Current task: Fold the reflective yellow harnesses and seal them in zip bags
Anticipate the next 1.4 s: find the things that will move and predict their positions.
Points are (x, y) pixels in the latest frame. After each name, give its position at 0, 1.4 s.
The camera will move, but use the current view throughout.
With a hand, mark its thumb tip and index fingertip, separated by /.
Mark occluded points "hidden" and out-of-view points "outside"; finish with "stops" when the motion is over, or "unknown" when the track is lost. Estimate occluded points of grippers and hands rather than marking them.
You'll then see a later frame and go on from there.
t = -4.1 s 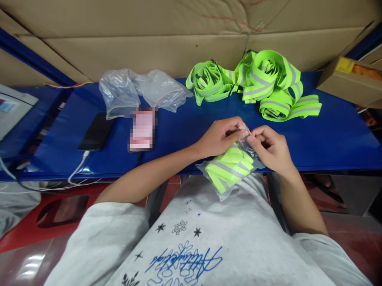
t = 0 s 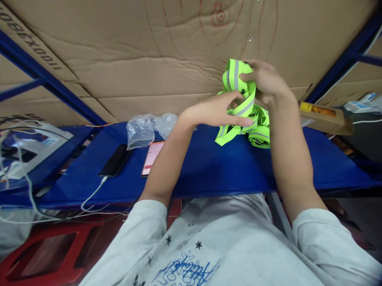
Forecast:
reflective yellow harness with black buckle: (239, 99) (227, 115)
right hand: (236, 78)/(237, 63) (227, 106)/(221, 83)

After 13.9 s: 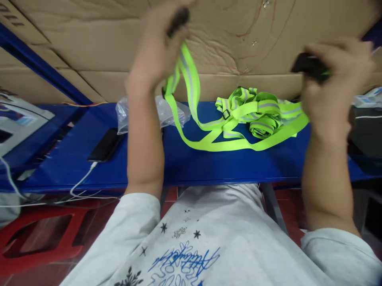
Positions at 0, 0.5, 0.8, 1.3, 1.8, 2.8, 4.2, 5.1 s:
reflective yellow harness with black buckle: (218, 127) (227, 118) (227, 118) (230, 115) (231, 113) (235, 101) (239, 76) (228, 97)
left hand: (198, 52)/(210, 19) (222, 73)/(251, 59) (233, 76)/(250, 69) (247, 98)/(259, 39) (237, 78)/(236, 74) (250, 92)/(258, 70) (253, 95)/(253, 92) (238, 67)/(246, 82)
right hand: (291, 75)/(293, 44) (254, 79)/(249, 62) (247, 87)/(242, 71) (248, 78)/(259, 52) (254, 88)/(246, 86) (245, 79)/(236, 81) (261, 51)/outside (244, 85)/(234, 49)

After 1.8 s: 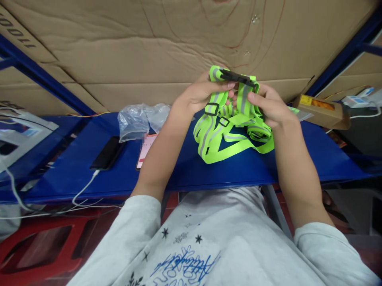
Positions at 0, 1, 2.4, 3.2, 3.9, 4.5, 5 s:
reflective yellow harness with black buckle: (227, 118) (231, 107) (232, 85) (224, 103) (237, 115) (227, 129) (227, 128)
left hand: (232, 86)/(230, 82) (244, 98)/(250, 78) (246, 101)/(246, 98) (231, 75)/(240, 88) (244, 95)/(254, 112) unknown
right hand: (247, 94)/(240, 92) (239, 86)/(231, 88) (249, 64)/(261, 13) (238, 92)/(226, 60) (241, 96)/(240, 87) (229, 107)/(226, 106) (228, 119)/(226, 105)

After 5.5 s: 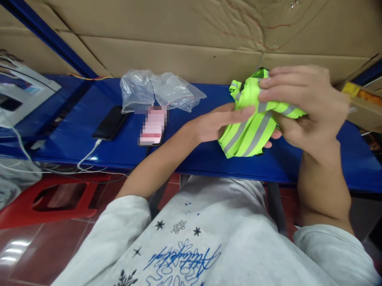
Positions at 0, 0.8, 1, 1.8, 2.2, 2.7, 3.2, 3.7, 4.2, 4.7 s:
reflective yellow harness with black buckle: (254, 118) (259, 110) (258, 111) (234, 117) (230, 118) (229, 119) (235, 111) (240, 115) (252, 106) (249, 112)
left hand: (267, 105)/(273, 123) (272, 121)/(274, 121) (268, 126)/(274, 122) (250, 116)/(251, 86) (243, 119)/(244, 96) (244, 120)/(245, 98) (246, 121)/(244, 91) (253, 121)/(242, 96) (261, 122)/(255, 83) (255, 112)/(260, 120)
right hand: (274, 113)/(259, 97) (264, 106)/(264, 97) (265, 114)/(269, 83) (253, 117)/(239, 107) (240, 128)/(233, 108) (240, 126)/(232, 108) (249, 111)/(248, 95) (250, 112)/(245, 103) (263, 103)/(260, 96) (258, 103)/(257, 89)

